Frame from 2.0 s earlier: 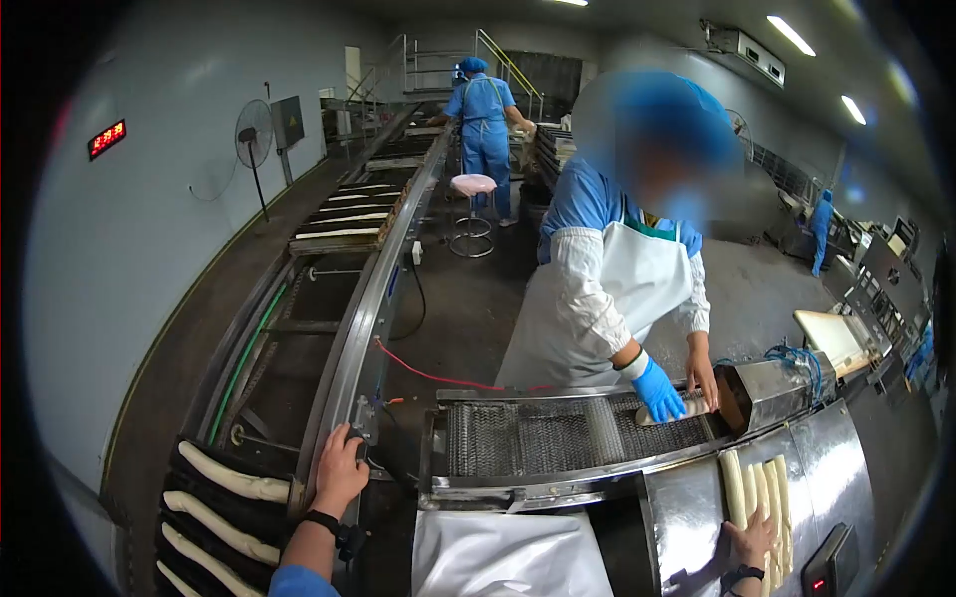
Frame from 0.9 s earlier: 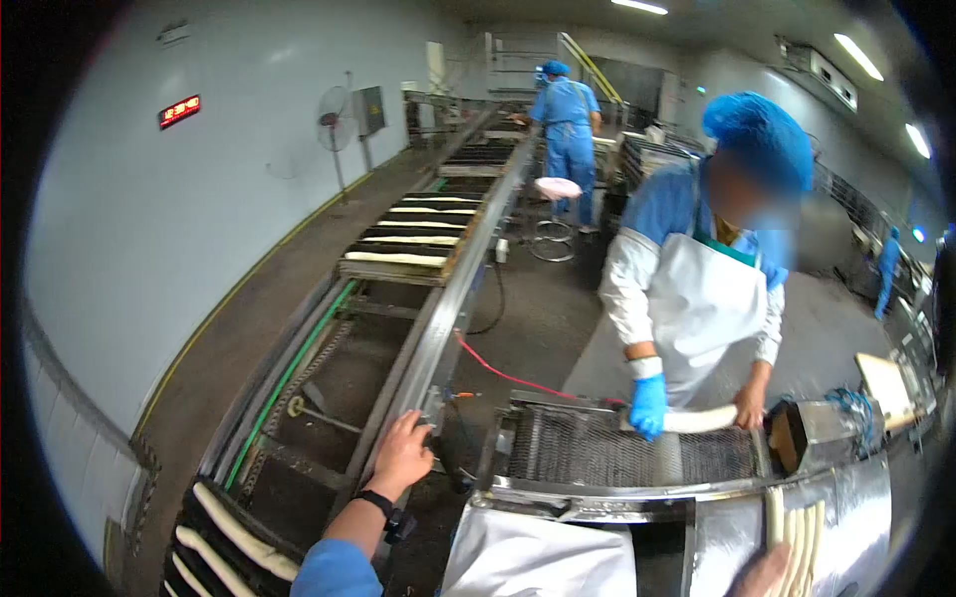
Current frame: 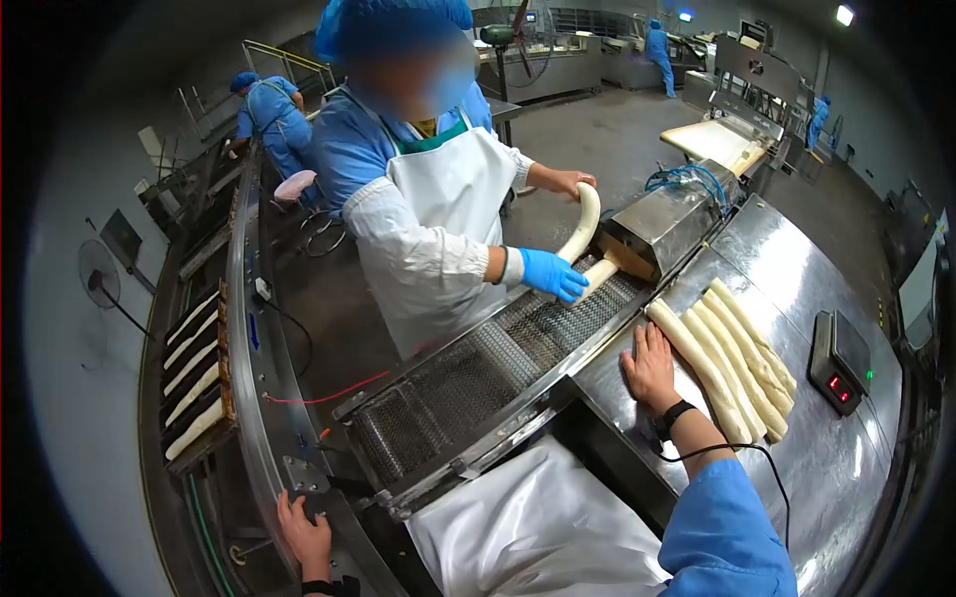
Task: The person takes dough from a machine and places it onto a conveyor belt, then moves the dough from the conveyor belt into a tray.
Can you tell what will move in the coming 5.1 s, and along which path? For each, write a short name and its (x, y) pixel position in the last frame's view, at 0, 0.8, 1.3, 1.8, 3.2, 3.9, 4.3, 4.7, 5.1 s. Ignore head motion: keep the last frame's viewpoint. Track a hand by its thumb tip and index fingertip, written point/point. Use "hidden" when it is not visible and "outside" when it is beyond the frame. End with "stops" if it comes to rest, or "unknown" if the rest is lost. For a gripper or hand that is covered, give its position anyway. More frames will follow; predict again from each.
long dough log: hidden hidden hidden (607, 265) (573, 290) (686, 378) (683, 370) (683, 370) (675, 366)
right hand: (624, 354)/(641, 326) (624, 353)/(641, 326) (621, 350)/(634, 325) (602, 329)/(610, 311) (536, 334)/(530, 327) (727, 428)/(757, 408) (717, 424)/(746, 395) (703, 425)/(729, 380) (698, 445)/(716, 409)

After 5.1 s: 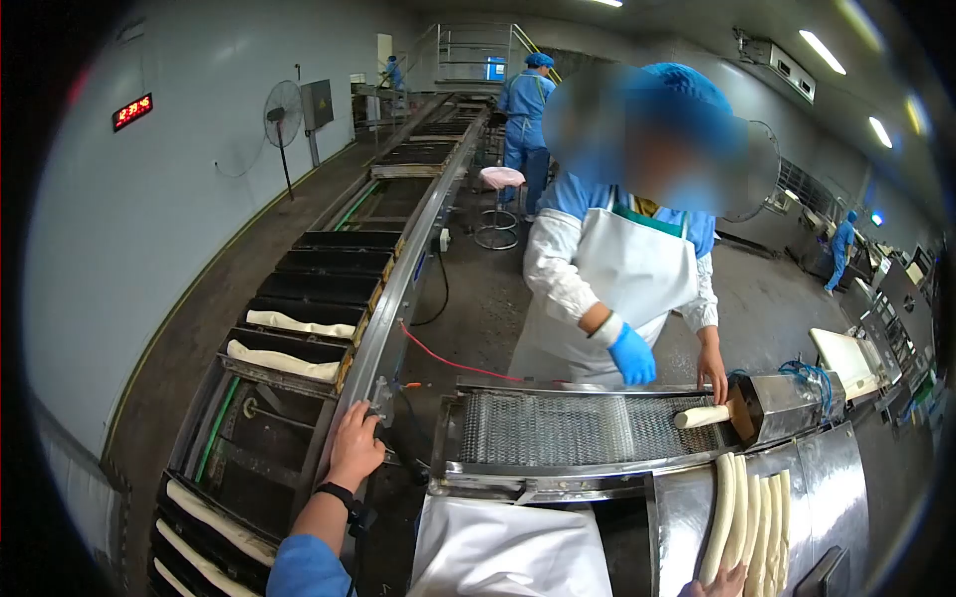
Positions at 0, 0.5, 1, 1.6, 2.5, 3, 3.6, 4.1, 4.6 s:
long dough log: (721, 516) (691, 508) (338, 314) (259, 397) (242, 428) (238, 497) (238, 497) hidden hidden
long dough log: (738, 519) (713, 491) (343, 293) (277, 356) hidden hidden hidden hidden hidden
left hand: (375, 441)/(376, 419) (371, 438)/(372, 417) (372, 437)/(372, 416) (375, 442)/(376, 420) (311, 413)/(285, 401) (339, 432)/(331, 403) (374, 443)/(382, 421) (378, 437)/(379, 410) (378, 436)/(378, 411)
right hand: (694, 586)/(725, 567) (695, 504)/(690, 496) (514, 252)/(459, 219) (724, 529)/(743, 507) (745, 550)/(772, 542) (737, 558)/(769, 539) (699, 509)/(724, 478) (695, 460)/(723, 455) (704, 445)/(724, 426)

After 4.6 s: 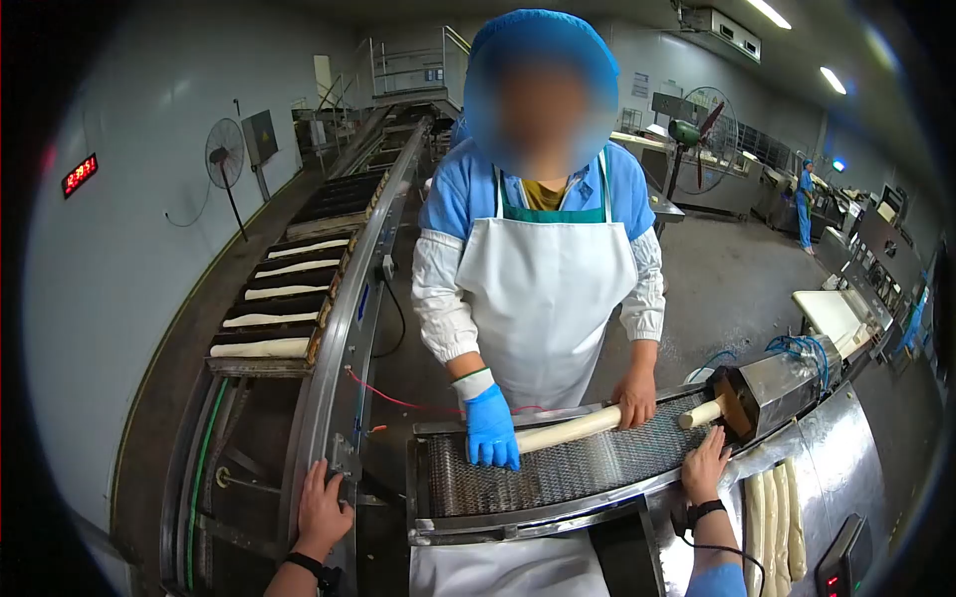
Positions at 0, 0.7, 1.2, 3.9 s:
long dough log: (701, 415) (696, 427) (739, 510) (720, 539)
right hand: (696, 454)/(715, 429) (647, 446)/(647, 439) (735, 556)/(745, 551) (706, 561)/(711, 550)

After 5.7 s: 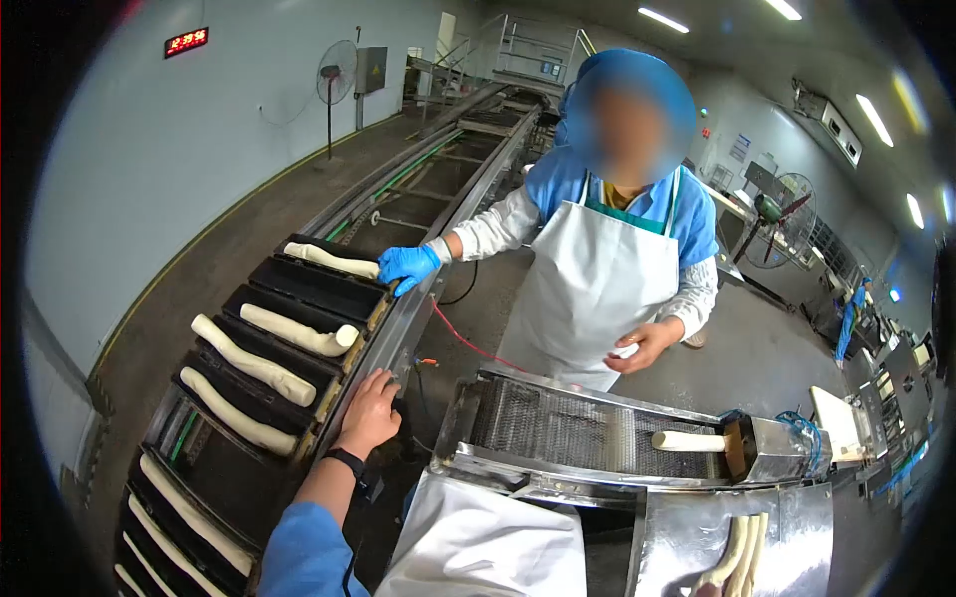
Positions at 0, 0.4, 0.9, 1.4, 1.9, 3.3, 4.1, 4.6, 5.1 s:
long dough log: (296, 331) (296, 331) (296, 331) (296, 331) (296, 331) (212, 462) hidden hidden hidden
long dough log: hidden (648, 464) (295, 364) (295, 364) (303, 362) (251, 422) (251, 422) hidden hidden
long dough log: (251, 363) (251, 363) (251, 363) (228, 404) (234, 397) (234, 397) hidden hidden hidden

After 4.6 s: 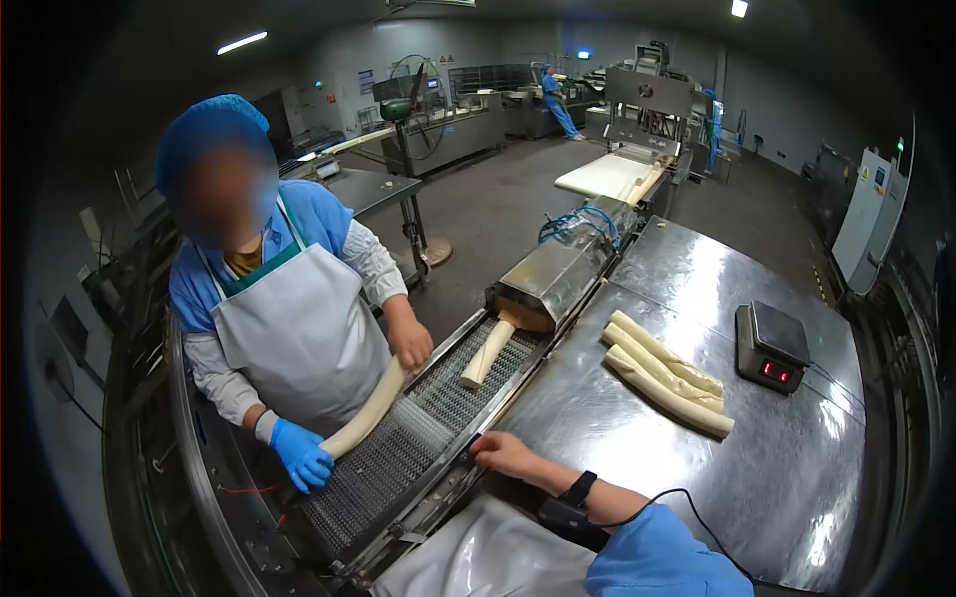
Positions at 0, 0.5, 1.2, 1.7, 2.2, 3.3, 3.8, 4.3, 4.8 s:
long dough log: (665, 370) (665, 370) (640, 355) (607, 389) (576, 410) (596, 392) stops
long dough log: hidden hidden hidden (496, 339) (496, 339) (433, 401) (426, 397) (603, 413) (609, 442)

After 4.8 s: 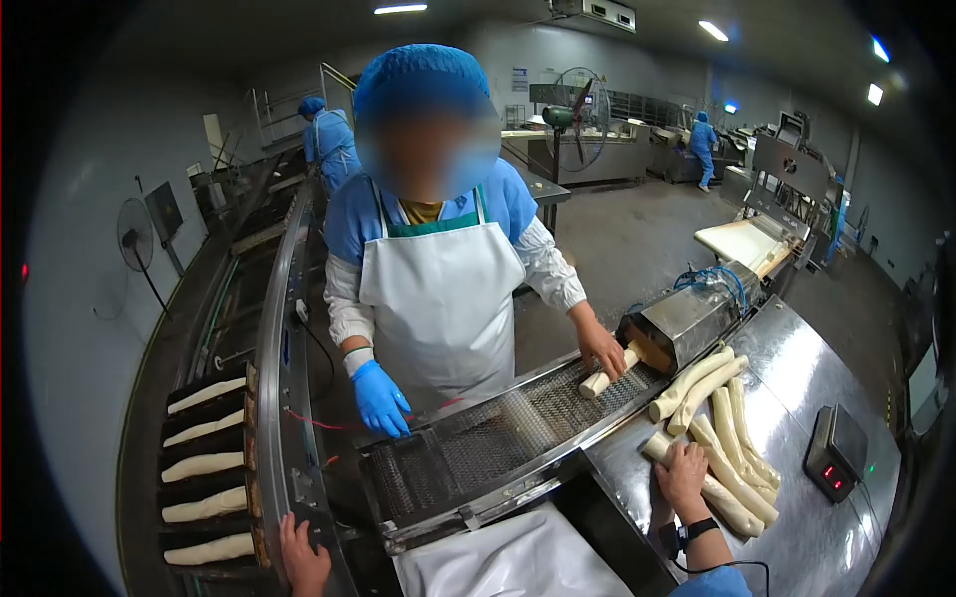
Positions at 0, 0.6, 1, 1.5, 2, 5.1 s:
long dough log: (708, 487) (730, 487) (734, 471) (734, 471) (734, 471) hidden
pair of dough logs: (698, 382) (698, 382) (700, 377) (704, 374) (681, 452) (670, 447)
right hand: (655, 470)/(676, 448) (704, 459)/(716, 442) (652, 409)/(680, 392) (668, 403)/(684, 388) (716, 503)/(718, 476) unknown

